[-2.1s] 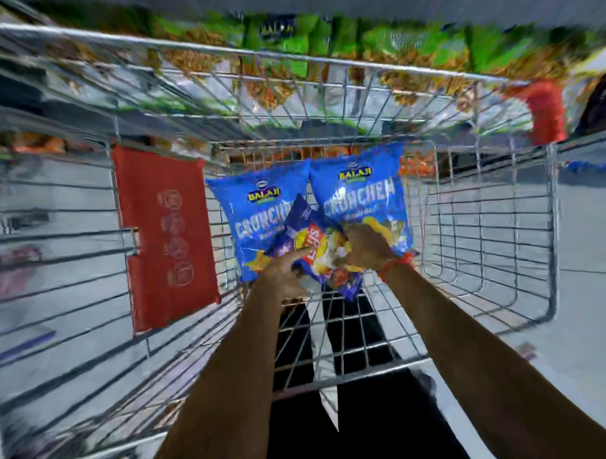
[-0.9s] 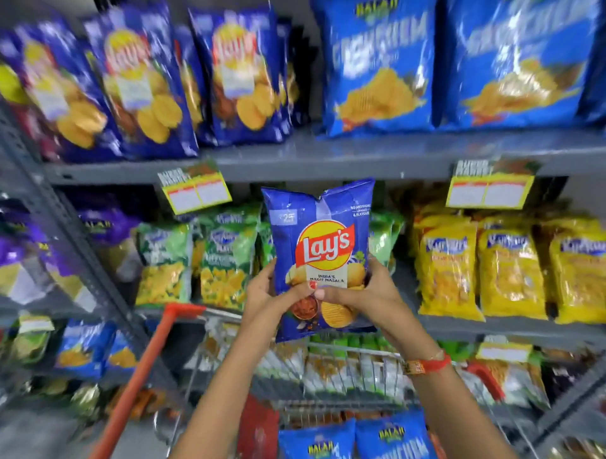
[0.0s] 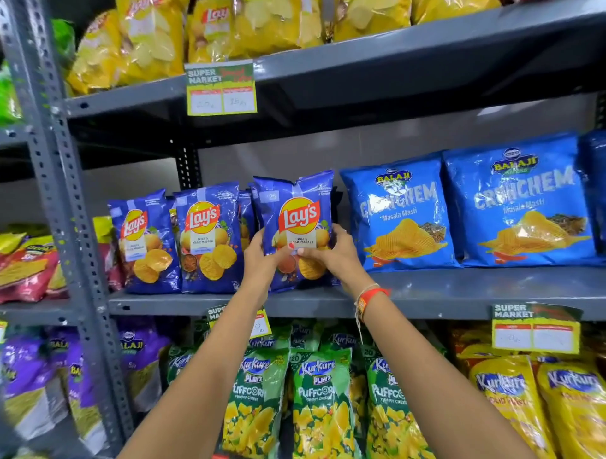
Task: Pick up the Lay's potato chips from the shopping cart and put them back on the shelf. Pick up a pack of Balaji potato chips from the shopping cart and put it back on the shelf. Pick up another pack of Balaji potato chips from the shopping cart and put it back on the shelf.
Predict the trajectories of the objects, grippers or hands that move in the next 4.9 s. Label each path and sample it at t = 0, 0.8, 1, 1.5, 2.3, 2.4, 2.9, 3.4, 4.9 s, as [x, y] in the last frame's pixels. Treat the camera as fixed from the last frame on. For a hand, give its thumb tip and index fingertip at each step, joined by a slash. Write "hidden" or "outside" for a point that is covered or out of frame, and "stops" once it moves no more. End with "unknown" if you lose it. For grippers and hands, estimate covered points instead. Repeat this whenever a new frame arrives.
blue Balaji Crunchem chips bag: outside outside outside outside outside outside outside [425, 291] hidden
left hand: [294, 247]/[278, 231] [314, 406]/[302, 385] outside outside outside outside outside [423, 324]/[382, 283] outside
right hand: [294, 251]/[316, 228] [373, 412]/[380, 390] outside outside outside outside outside [452, 337]/[459, 309] outside

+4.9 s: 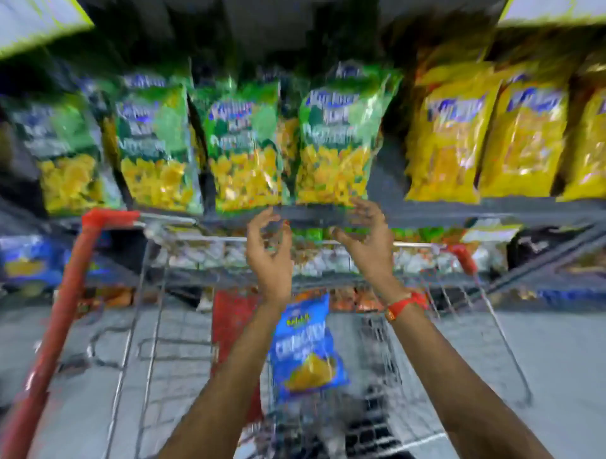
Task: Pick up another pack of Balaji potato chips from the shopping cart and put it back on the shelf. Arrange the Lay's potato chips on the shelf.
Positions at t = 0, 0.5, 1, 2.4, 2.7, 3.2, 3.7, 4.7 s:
blue Balaji Crunchem chips bag: [306, 347] [301, 342] [314, 347] outside hidden outside outside outside
left hand: [284, 225]/[275, 210] [304, 348]/[280, 364] [306, 359]/[302, 357] outside unknown
right hand: [332, 229]/[349, 202] [315, 355]/[323, 338] [342, 372]/[341, 355] unknown

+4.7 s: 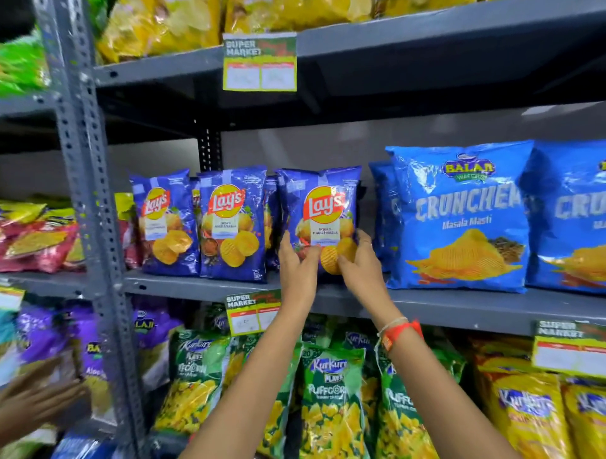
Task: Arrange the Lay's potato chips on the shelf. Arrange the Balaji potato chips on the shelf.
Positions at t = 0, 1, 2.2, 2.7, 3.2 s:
dark blue Lay's chips bag: [322, 222] [307, 225] stops
blue Balaji Crunchem chips bag: [573, 216] [573, 216] [573, 216] [593, 214] [579, 215]
left hand: [321, 243]/[288, 228] [422, 248]/[392, 212] [563, 259]/[554, 222] outside/[540, 236] outside/[538, 235]
right hand: [341, 258]/[356, 228] [506, 249]/[531, 219] outside outside outside

